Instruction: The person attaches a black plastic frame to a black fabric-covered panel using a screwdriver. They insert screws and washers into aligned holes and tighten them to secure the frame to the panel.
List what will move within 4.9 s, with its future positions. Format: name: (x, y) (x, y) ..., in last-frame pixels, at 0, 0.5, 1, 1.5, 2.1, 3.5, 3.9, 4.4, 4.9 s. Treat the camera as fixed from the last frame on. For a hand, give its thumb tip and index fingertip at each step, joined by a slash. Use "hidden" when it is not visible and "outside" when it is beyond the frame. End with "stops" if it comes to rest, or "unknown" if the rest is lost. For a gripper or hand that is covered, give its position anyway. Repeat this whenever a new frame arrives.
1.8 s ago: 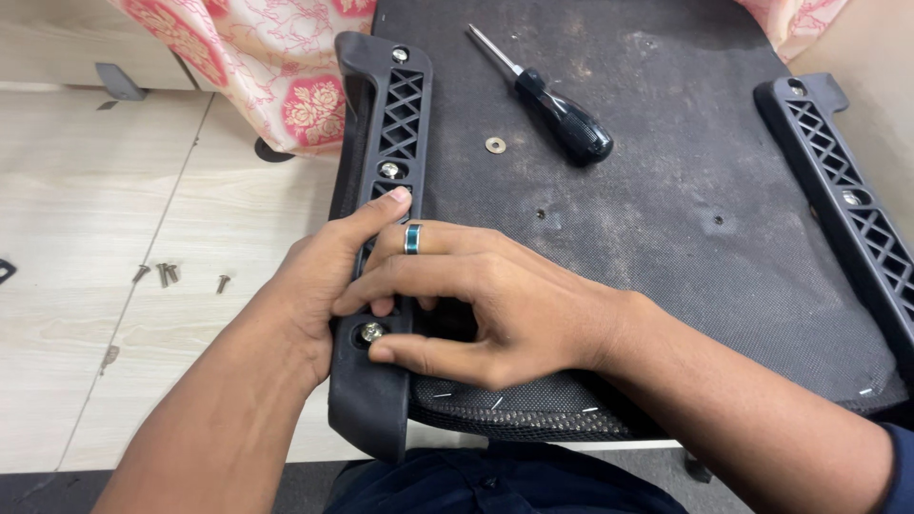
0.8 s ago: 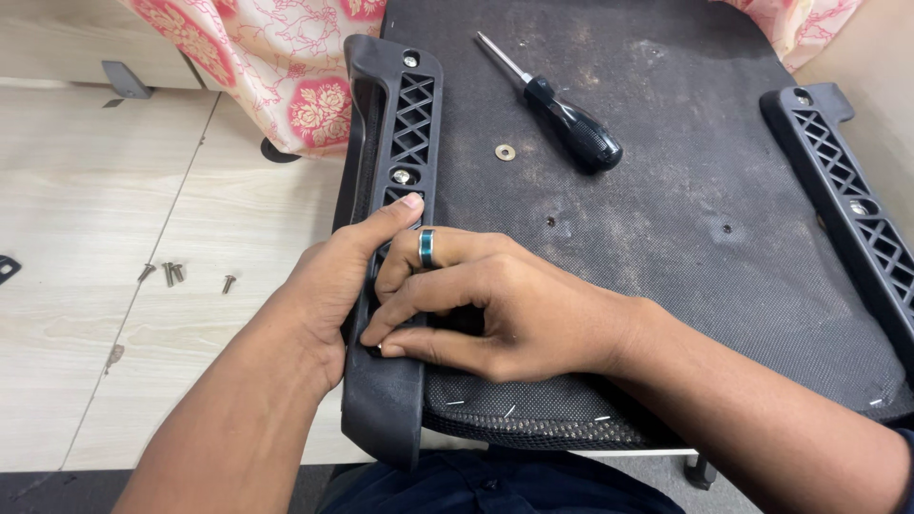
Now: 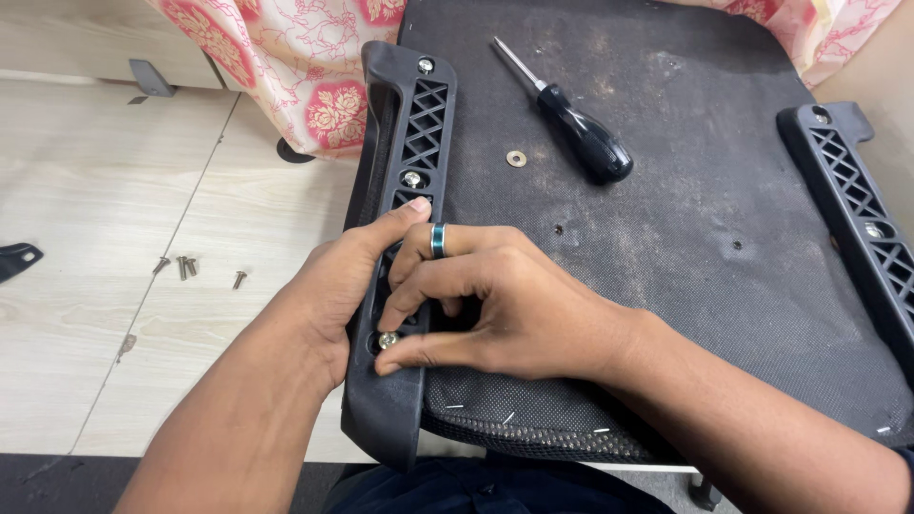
right hand: (397, 374)/(389, 328) (406, 366)/(377, 340) (393, 367)/(377, 340) (403, 367)/(384, 338) (395, 374)/(390, 338) (407, 354)/(381, 338) (405, 359)/(385, 334) (402, 369)/(390, 343) (404, 361)/(373, 346)

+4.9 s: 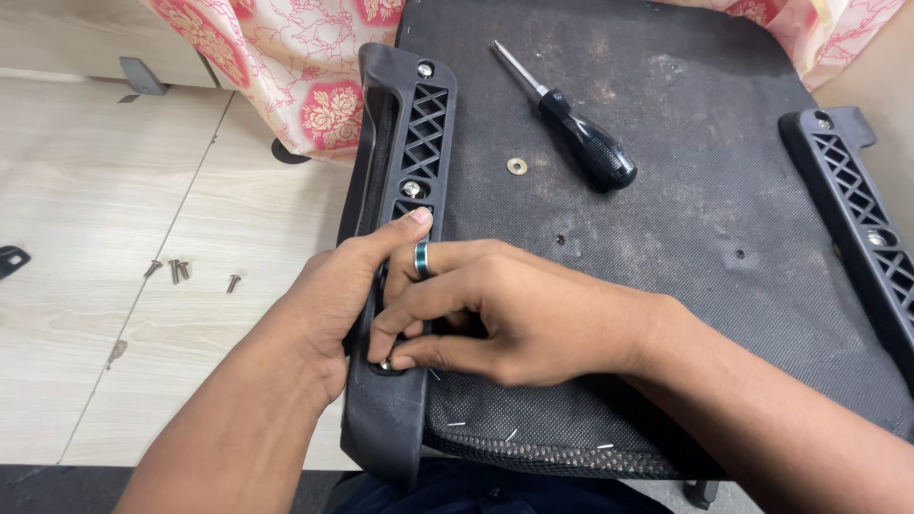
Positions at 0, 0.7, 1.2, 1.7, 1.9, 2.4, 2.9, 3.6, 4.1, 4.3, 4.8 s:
left hand: (421, 208)/(430, 262) (418, 204)/(432, 253) (421, 214)/(434, 240) (424, 217)/(435, 248) stops
right hand: (402, 371)/(371, 355) (404, 374)/(380, 347) (397, 385)/(400, 358) (372, 385)/(440, 372) (387, 395)/(419, 354) (394, 386)/(405, 363) (397, 392)/(395, 355) (394, 387)/(383, 355) (400, 388)/(373, 356) (406, 380)/(382, 358) (405, 386)/(375, 365)

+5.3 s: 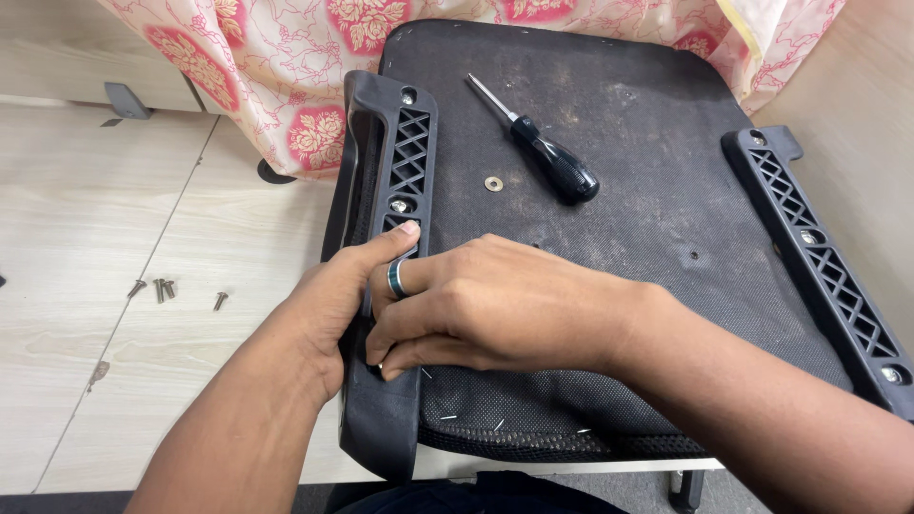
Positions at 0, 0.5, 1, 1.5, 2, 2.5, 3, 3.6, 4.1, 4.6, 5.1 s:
black-handled screwdriver: (544, 148) (544, 148) (544, 148) (544, 148) (544, 148) (544, 148) (544, 148) (544, 148) (530, 136) (527, 133) (523, 144)
black plastic lattice armrest frame: (391, 267) (388, 266) (390, 269) (391, 268) (390, 262) (393, 266) (393, 261) (381, 250) (359, 233) (367, 254) (374, 266)
black fabric-covered seat panel: (601, 241) (601, 241) (601, 241) (601, 241) (601, 241) (601, 241) (601, 241) (580, 236) (582, 235) (591, 237) (589, 241)
silver screw: (380, 366) (384, 364) (389, 362) (394, 362) (398, 362) (392, 346) (362, 324) (394, 269) stops
left hand: (409, 220)/(424, 268) (408, 216)/(419, 269) (407, 220)/(420, 263) (408, 218)/(419, 261) (409, 223)/(423, 260) (413, 225)/(426, 271) (411, 221)/(418, 276) (403, 214)/(413, 262) (329, 115)/(400, 222) (330, 89)/(411, 182) (408, 143)/(417, 191)
right hand: (395, 380)/(379, 363) (395, 380)/(384, 358) (393, 374)/(377, 360) (392, 373)/(382, 350) (397, 367)/(381, 352) (405, 379)/(384, 365) (389, 366)/(383, 352) (540, 163)/(484, 165) (588, 177)/(511, 184) (575, 188)/(516, 194) (555, 192)/(503, 190)

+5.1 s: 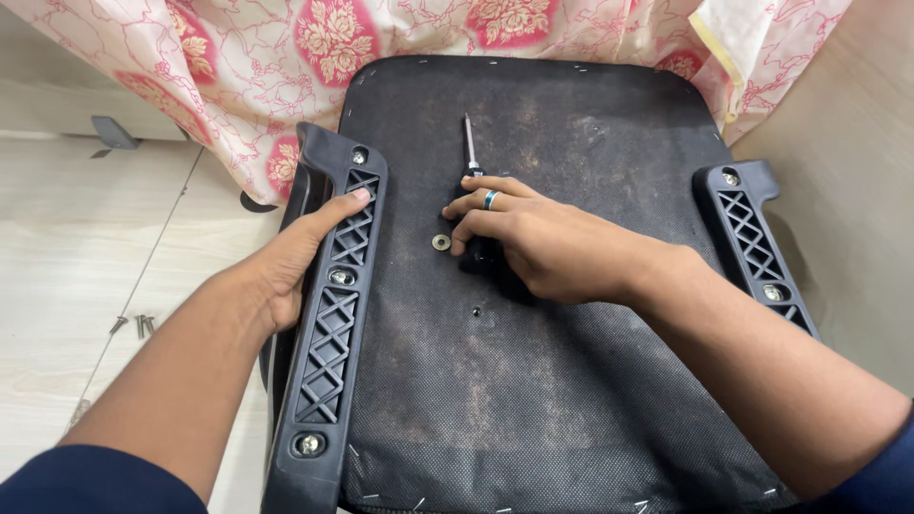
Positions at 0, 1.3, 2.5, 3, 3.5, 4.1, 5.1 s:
black-handled screwdriver: (476, 200) outside outside outside outside outside outside
right hand: (510, 248)/(456, 247) outside outside/(351, 2) (334, 9)/(370, 2) (357, 8)/outside (318, 11)/outside (341, 5)/outside

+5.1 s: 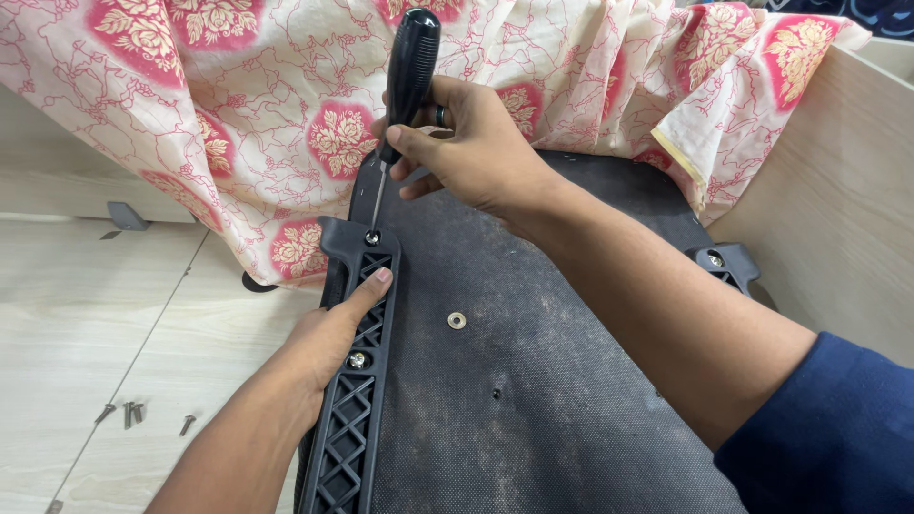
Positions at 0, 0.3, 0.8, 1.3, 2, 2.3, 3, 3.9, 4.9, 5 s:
black-handled screwdriver: (403, 106) (404, 102) (410, 103) (410, 108) (415, 112) (415, 106) (415, 108) (422, 105) (414, 117) (407, 117)
right hand: (390, 133)/(390, 115) (385, 139)/(391, 108) (384, 142)/(397, 105) (387, 144)/(385, 109) (389, 147)/(386, 120) (392, 149)/(394, 124) (402, 148)/(403, 134) (401, 145)/(401, 121) (390, 155)/(397, 147) (384, 160)/(389, 147)

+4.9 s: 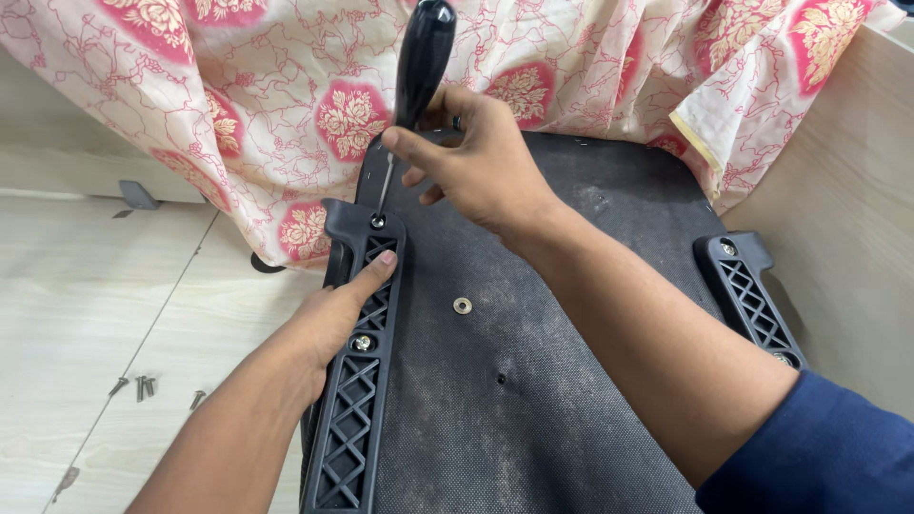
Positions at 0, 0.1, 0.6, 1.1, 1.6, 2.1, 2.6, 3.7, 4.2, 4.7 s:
right hand: (391, 134)/(397, 126) (384, 139)/(390, 126) (389, 136)/(378, 109) (400, 131)/(396, 95) (402, 126)/(389, 107) (392, 121)/(390, 109) (399, 127)/(399, 106) (388, 128)/(390, 107) (386, 137)/(400, 126) (386, 132)/(397, 121)

